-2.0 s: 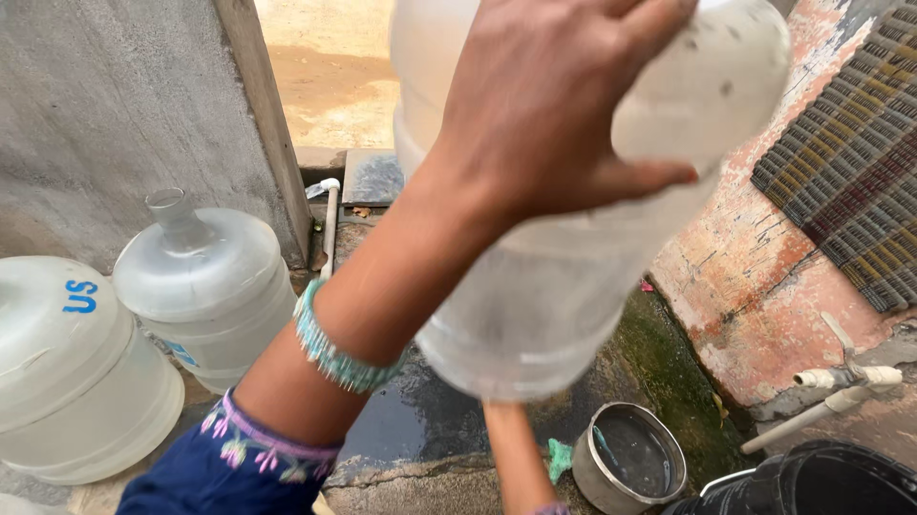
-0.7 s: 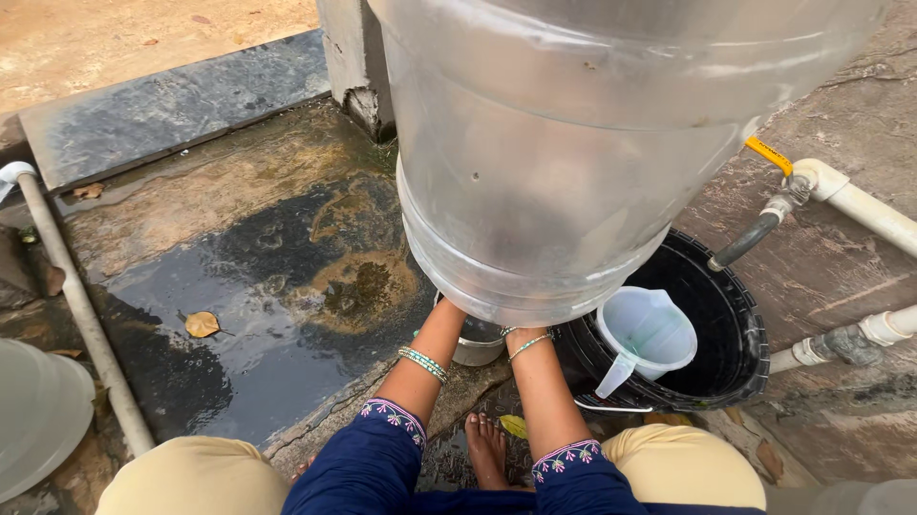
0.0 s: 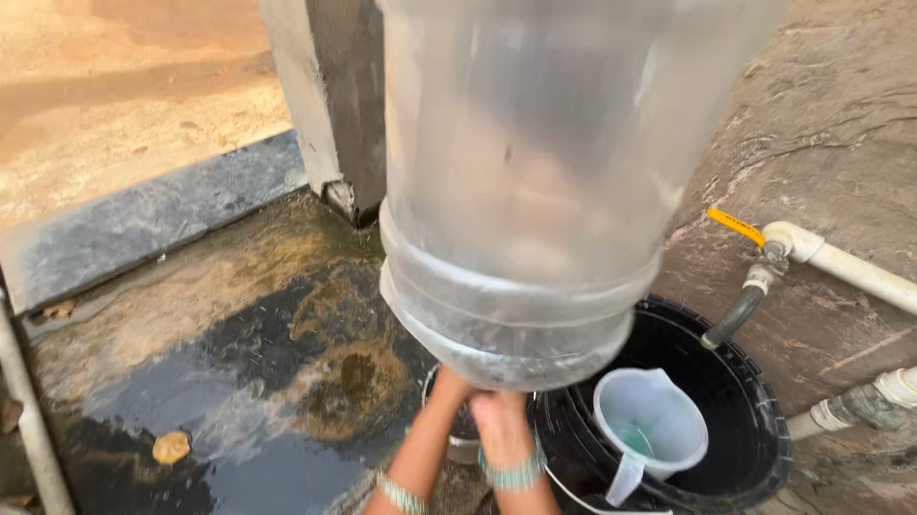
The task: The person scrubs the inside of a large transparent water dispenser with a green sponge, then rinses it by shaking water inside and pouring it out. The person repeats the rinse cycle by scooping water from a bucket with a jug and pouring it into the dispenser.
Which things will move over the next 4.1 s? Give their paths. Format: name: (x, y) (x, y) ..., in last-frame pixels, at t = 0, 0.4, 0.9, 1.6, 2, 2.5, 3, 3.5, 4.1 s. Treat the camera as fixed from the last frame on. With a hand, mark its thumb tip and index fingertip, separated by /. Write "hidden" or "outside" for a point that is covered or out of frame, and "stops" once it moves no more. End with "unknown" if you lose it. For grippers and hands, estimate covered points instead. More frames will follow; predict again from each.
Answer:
large transparent water dispenser bottle: (537, 172) (544, 210) (566, 236) (496, 241) (555, 214) (549, 230) (479, 235) (473, 203) (481, 222)
left hand: (509, 379)/(491, 340) (512, 349)/(500, 315) (516, 339)/(510, 315) (484, 354)/(482, 335) (505, 354)/(502, 335) (516, 342)/(512, 319) (506, 343)/(500, 318) (497, 348)/(485, 319) (488, 345)/(479, 316)
right hand: (513, 348)/(494, 335) (522, 313)/(507, 302) (538, 341)/(525, 326) (508, 343)/(496, 330) (503, 330)/(493, 317) (496, 309)/(486, 294) (497, 323)/(492, 310) (511, 344)/(497, 326) (482, 321)/(472, 310)

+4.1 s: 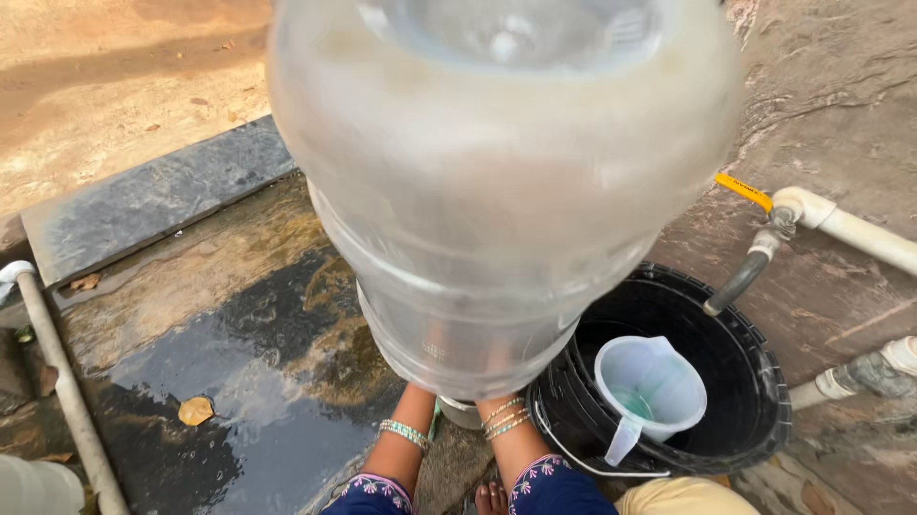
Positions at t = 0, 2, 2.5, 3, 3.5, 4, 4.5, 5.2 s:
large transparent water dispenser bottle: (487, 193) (334, 359) (339, 361) (339, 361) (339, 361) (348, 360) (358, 363) (359, 365)
translucent plastic jug: (651, 386) (651, 386) (651, 386) (671, 381) (628, 357) (718, 380) (494, 349) (406, 292)
left hand: (494, 316)/(485, 288) (273, 303)/(341, 280) (270, 289)/(352, 292) (242, 318)/(252, 315) (330, 374)/(285, 326) (358, 362)/(306, 309) (372, 330)/(313, 297) (367, 334)/(318, 295)
right hand: (487, 292)/(477, 281) (733, 169)/(765, 168) (703, 356)/(680, 306) (683, 385)/(706, 385) (617, 394)/(632, 379) (724, 406)/(749, 391) (538, 377)/(555, 354) (425, 296)/(436, 257)

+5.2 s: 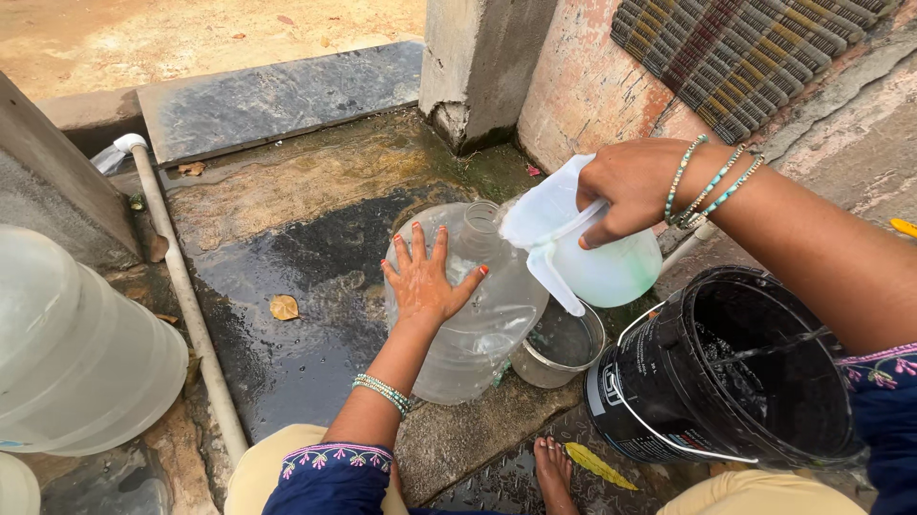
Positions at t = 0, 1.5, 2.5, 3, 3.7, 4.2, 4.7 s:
large transparent water dispenser bottle: (466, 300) (464, 299) (383, 179) (427, 318) (456, 270) (457, 200) (437, 333)
translucent plastic jug: (587, 236) (764, 262) (752, 367) stops
left hand: (485, 273)/(440, 228) (420, 252)/(385, 238) (192, 210)/(186, 227) (316, 252)/(260, 259) (345, 245)/(306, 226) (261, 248)/(251, 188) (343, 265)/(296, 279)
right hand: (592, 246)/(597, 213) (719, 287)/(752, 289) (605, 134)/(614, 101) (591, 298)/(578, 330) (611, 282)/(592, 297) (662, 248)/(646, 241) (600, 315)/(583, 341)

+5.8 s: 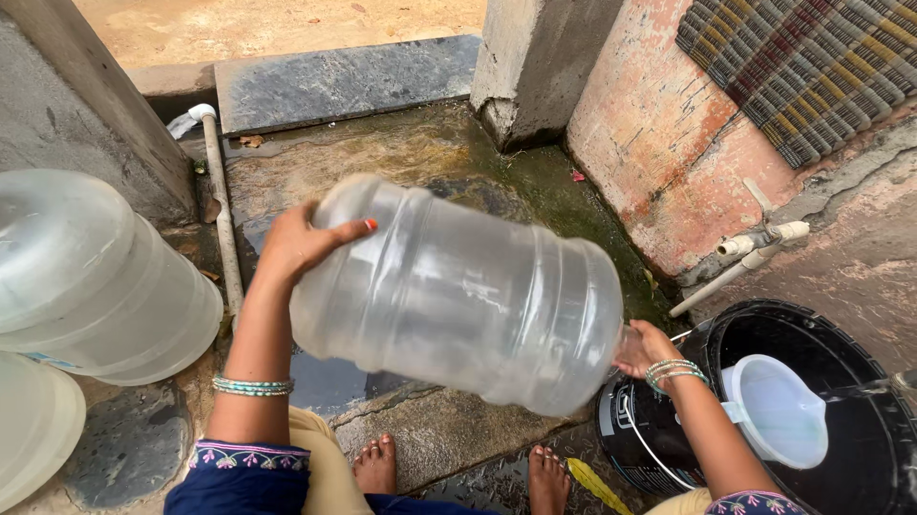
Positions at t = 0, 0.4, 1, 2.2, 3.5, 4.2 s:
large transparent water dispenser bottle: (458, 298) (509, 193) (658, 149) (720, 218) (703, 171) (759, 175)
left hand: (369, 230)/(324, 212) (612, 216)/(531, 56) (808, 171)/outside (807, 340)/outside (638, 298)/(627, 273) (651, 293)/(639, 266)
right hand: (631, 316)/(607, 333) (519, 283)/(491, 270) (553, 266)/(526, 250) (576, 271)/(545, 250) (658, 271)/(626, 247) (668, 260)/(630, 234)

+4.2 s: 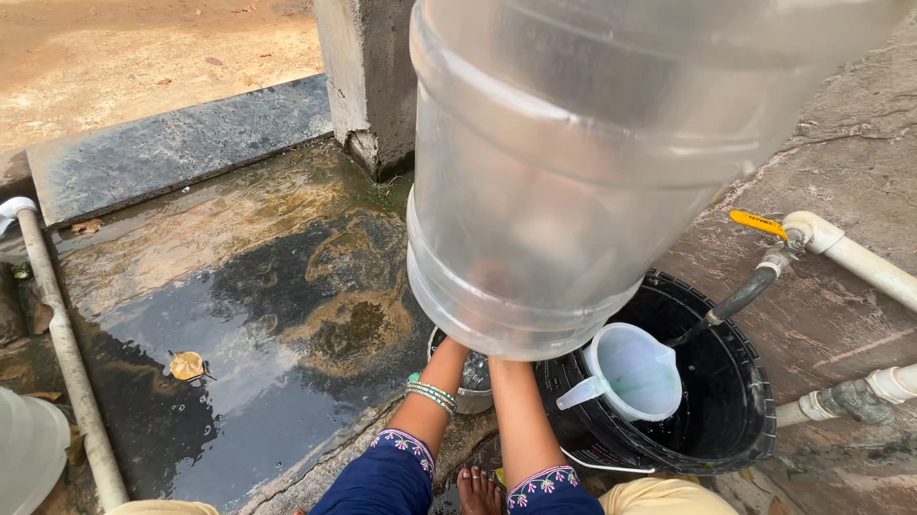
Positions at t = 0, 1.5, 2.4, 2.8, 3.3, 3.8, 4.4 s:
large transparent water dispenser bottle: (573, 164) (536, 138) (563, 157) (439, 136) (294, 271) (313, 349) (357, 349)
translucent plastic jug: (633, 372) (633, 372) (633, 372) (636, 371) (688, 375) (615, 355) (718, 375)
left hand: (520, 290)/(507, 266) (515, 289)/(497, 271) (534, 290)/(514, 273) (496, 259)/(481, 249) (291, 208)/(345, 203) (272, 272)/(344, 247) (329, 301)/(322, 300)
right hand: (516, 258)/(480, 241) (492, 267)/(479, 248) (534, 263)/(499, 249) (560, 364)/(594, 308) (660, 392)/(673, 383) (605, 387)/(596, 368) (718, 389)/(745, 377)

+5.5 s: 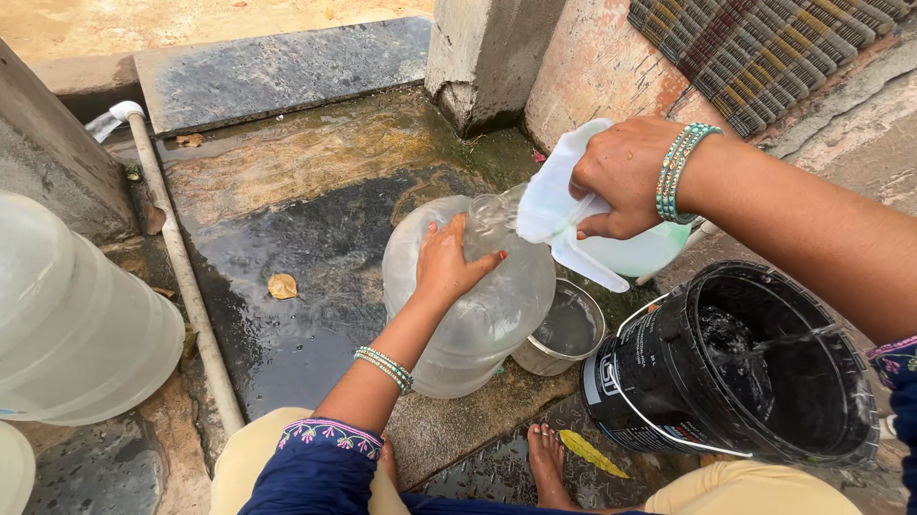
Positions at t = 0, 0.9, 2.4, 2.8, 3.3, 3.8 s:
large transparent water dispenser bottle: (467, 298) (463, 297) (394, 176) (404, 127) (441, 246) (485, 193)
translucent plastic jug: (602, 205) (639, 242) (753, 353) stops
left hand: (500, 259)/(469, 223) (492, 274)/(453, 222) (254, 177)/(248, 175) (185, 161)/(144, 114) (324, 202)/(289, 201) (354, 174)/(321, 147)
right hand: (588, 234)/(591, 199) (596, 248)/(631, 223) (382, 128)/(428, 81) (623, 215)/(617, 199) (612, 266)/(591, 279) (668, 210)/(631, 225)

